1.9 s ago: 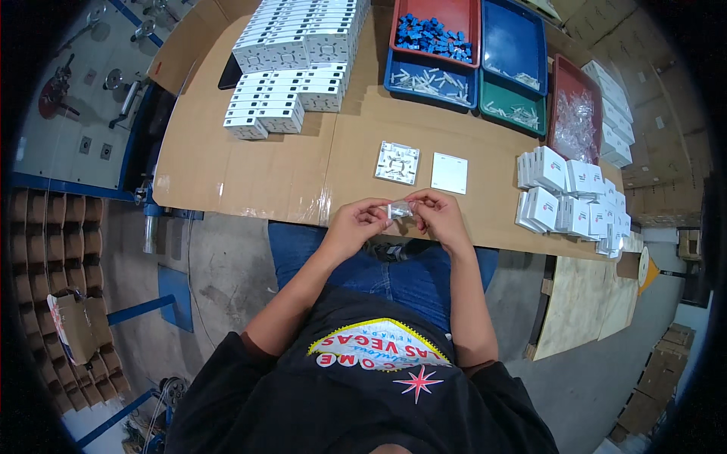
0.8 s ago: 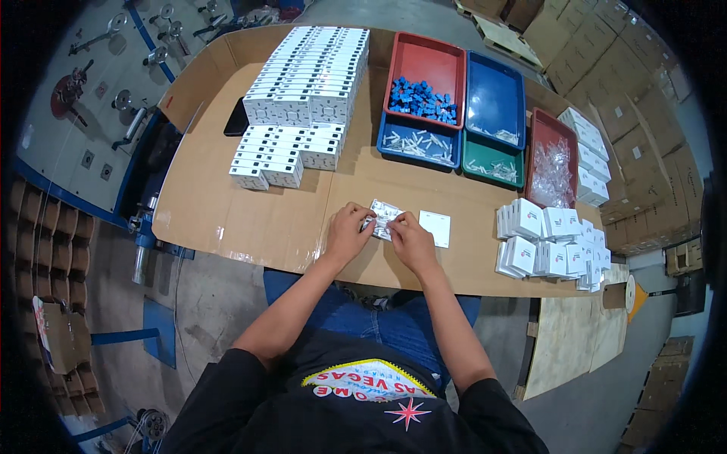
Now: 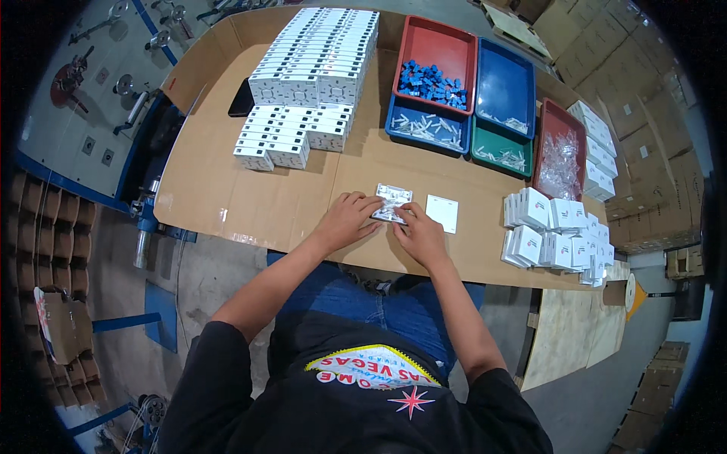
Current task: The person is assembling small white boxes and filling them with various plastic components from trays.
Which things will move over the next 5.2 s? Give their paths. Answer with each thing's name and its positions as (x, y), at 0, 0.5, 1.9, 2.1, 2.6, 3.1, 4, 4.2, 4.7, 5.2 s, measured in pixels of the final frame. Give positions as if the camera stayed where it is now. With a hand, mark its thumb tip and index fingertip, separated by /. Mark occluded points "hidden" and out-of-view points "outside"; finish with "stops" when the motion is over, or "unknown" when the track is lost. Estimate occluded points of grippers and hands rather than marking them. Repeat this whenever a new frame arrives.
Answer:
blue plastic connector: hidden hidden (428, 79) (431, 102) (455, 171) (457, 185) (394, 189) stops
left hand: (379, 226)/(383, 204) (384, 224)/(381, 185) (393, 226)/(382, 187) stops
right hand: (397, 226)/(397, 212) (405, 220)/(407, 209) (424, 85)/(428, 78) (438, 105)/(439, 97) (455, 184)/(461, 168) (470, 196)/(457, 184) (398, 198)/(399, 182) (395, 197)/(395, 182) stops

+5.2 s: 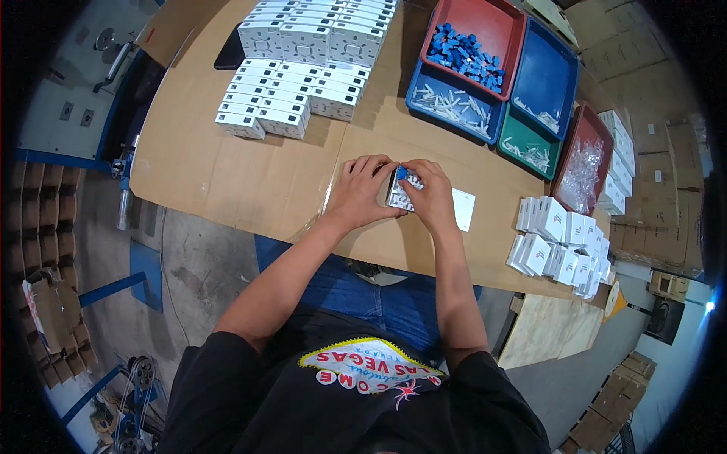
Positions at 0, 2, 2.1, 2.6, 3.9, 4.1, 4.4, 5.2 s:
small clear bag of parts: (399, 194) (399, 189) (396, 203) (404, 220) hidden hidden hidden hidden
white square box base: (403, 191) (401, 187) (398, 201) (404, 218) (403, 218) (402, 217) (404, 215) (406, 221)
white square lid with logo: (461, 209) (476, 222) (473, 230) (451, 235) (417, 237) (413, 238) (409, 238) (414, 246)
blue plastic connector: (401, 173) (384, 173) (380, 187) (388, 200) stops
left hand: (401, 213)/(396, 164) (399, 216)/(385, 165) (395, 225)/(375, 174) (366, 196)/(393, 183) (378, 202)/(403, 188) (379, 202)/(402, 186) (381, 204)/(403, 188) (393, 229)/(402, 192)
right hand: (405, 182)/(406, 166) (476, 214)/(472, 209) (481, 218)/(472, 203) (450, 223)/(461, 190) (396, 230)/(425, 198) (394, 230)/(424, 196) (388, 232)/(419, 196) (408, 245)/(440, 204)

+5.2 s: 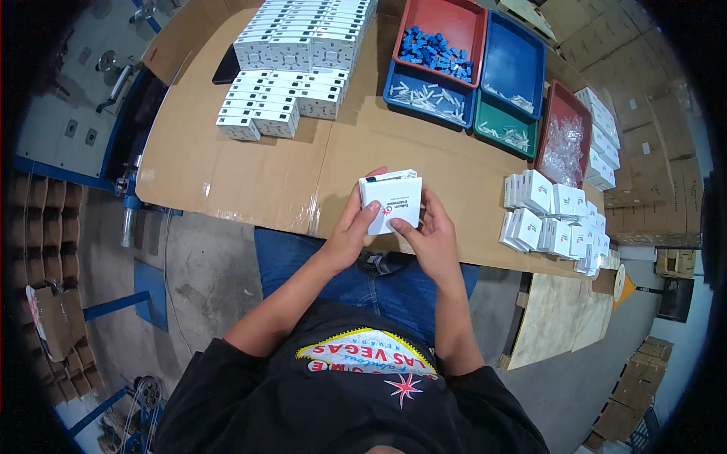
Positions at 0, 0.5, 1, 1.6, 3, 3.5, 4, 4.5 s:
white square box base: (390, 197) (392, 217) (372, 211) (375, 212) (374, 217) (374, 215) (375, 218) (381, 224)
white square lid with logo: (393, 205) (391, 231) (366, 214) (366, 212) (371, 227) (374, 215) (394, 220) (386, 225)
blue plastic connector: (370, 179) (368, 205) hidden hidden (345, 193) (359, 196) (371, 198) hidden
left hand: (377, 202)/(383, 171) (392, 247)/(382, 205) (361, 212)/(372, 196) (369, 219)/(381, 199) (363, 231)/(361, 205) (334, 179)/(387, 183) (353, 186)/(395, 196) (358, 189)/(396, 200)
right hand: (394, 219)/(421, 180) (399, 252)/(405, 223) (379, 253)/(393, 224) (369, 254)/(393, 240) (385, 249)/(402, 253) (387, 240)/(418, 194) (388, 251)/(398, 192) (381, 257)/(388, 202)

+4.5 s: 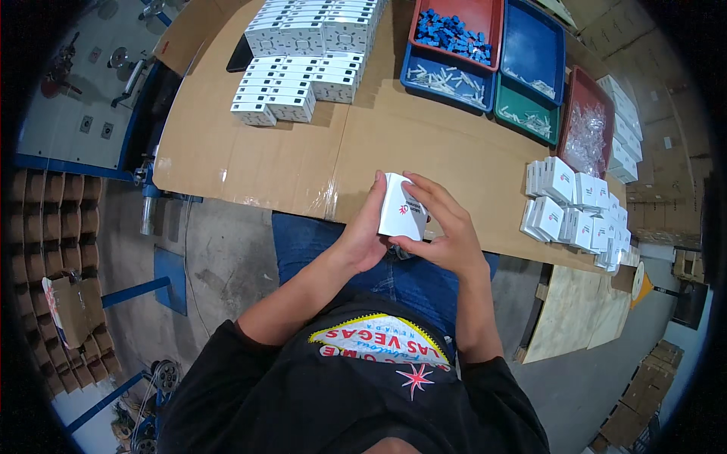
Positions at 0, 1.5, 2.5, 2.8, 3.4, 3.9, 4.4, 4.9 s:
white square box base: (399, 208) (400, 206) (388, 186) (389, 188) (405, 214) (417, 225) stops
white square lid with logo: (403, 209) (404, 208) (381, 200) (382, 204) (398, 228) (412, 239) stops
left hand: (375, 172)/(414, 184) (378, 175)/(413, 185) (371, 208)/(379, 183) (366, 213)/(375, 183) (391, 237)/(398, 207) (396, 246)/(404, 214) stops
right hand: (398, 242)/(406, 186) (401, 239)/(408, 187) (405, 228)/(421, 207) (406, 227)/(424, 200) (417, 237)/(428, 211) (427, 243)/(433, 215) (421, 252)/(431, 219) (422, 246)/(428, 220)

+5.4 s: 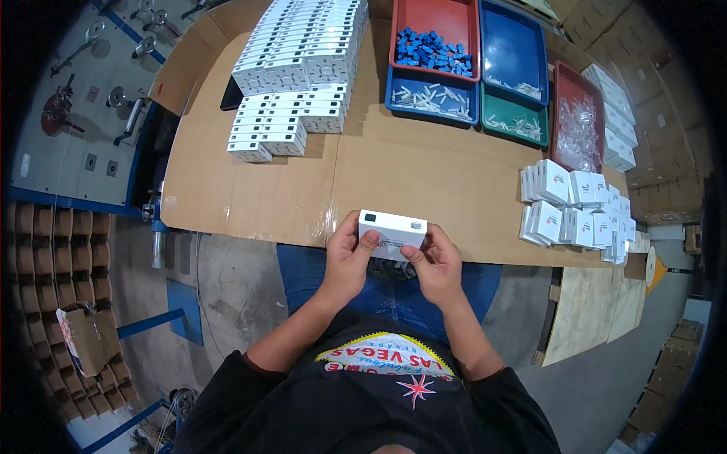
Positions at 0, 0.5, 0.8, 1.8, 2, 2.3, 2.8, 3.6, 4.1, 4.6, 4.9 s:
white square box base: (392, 230) (399, 227) (392, 216) (284, 158) stops
white square lid with logo: (391, 242) (400, 233) (405, 215) hidden hidden hidden hidden hidden hidden hidden hidden
closed white box with logo: (545, 221) (545, 221) (545, 221) (545, 221) (545, 221) (545, 221) (545, 221) (545, 221) (543, 217) (508, 224) (450, 222)
left hand: (373, 228)/(378, 216) (392, 233)/(390, 212) (377, 229)/(385, 205) (305, 260)/(306, 258) (305, 260)/(305, 259) (303, 259)/(305, 258) (309, 261)/(309, 258) (370, 269)/(373, 261) (383, 263)/(387, 257) (460, 270)/(467, 213) (460, 246)/(440, 181)
right hand: (399, 250)/(403, 225) (409, 230)/(410, 212) (386, 236)/(398, 199) (305, 163)/(312, 152) (303, 160)/(312, 150) (299, 160)/(311, 149) (378, 193)/(378, 193) (505, 232)/(518, 226) (525, 224)/(547, 223) (506, 243)/(512, 228) (472, 250)/(466, 234)

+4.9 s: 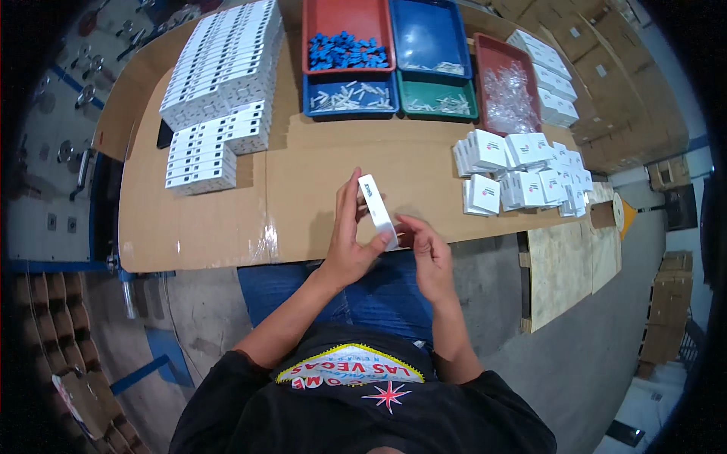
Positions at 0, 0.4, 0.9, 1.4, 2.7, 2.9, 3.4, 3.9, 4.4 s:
closed white box with logo: (378, 211) (350, 215) (357, 224) (347, 237) (355, 247) (355, 245) (354, 242) (356, 239) (350, 255)
left hand: (394, 233)/(362, 173) (324, 194)/(355, 190) (327, 200)/(350, 187) (326, 204)/(364, 213) (316, 231)/(372, 213) (313, 232)/(374, 214) (311, 247)/(369, 211) (324, 237)/(375, 215) (328, 228)/(371, 227)
right hand: (409, 234)/(401, 220) (373, 241)/(382, 206) (359, 232)/(359, 197) (360, 233)/(345, 212) (388, 242)/(367, 234) (402, 241)/(378, 232) (427, 233)/(404, 225) (373, 250)/(363, 244) (346, 247)/(351, 247)

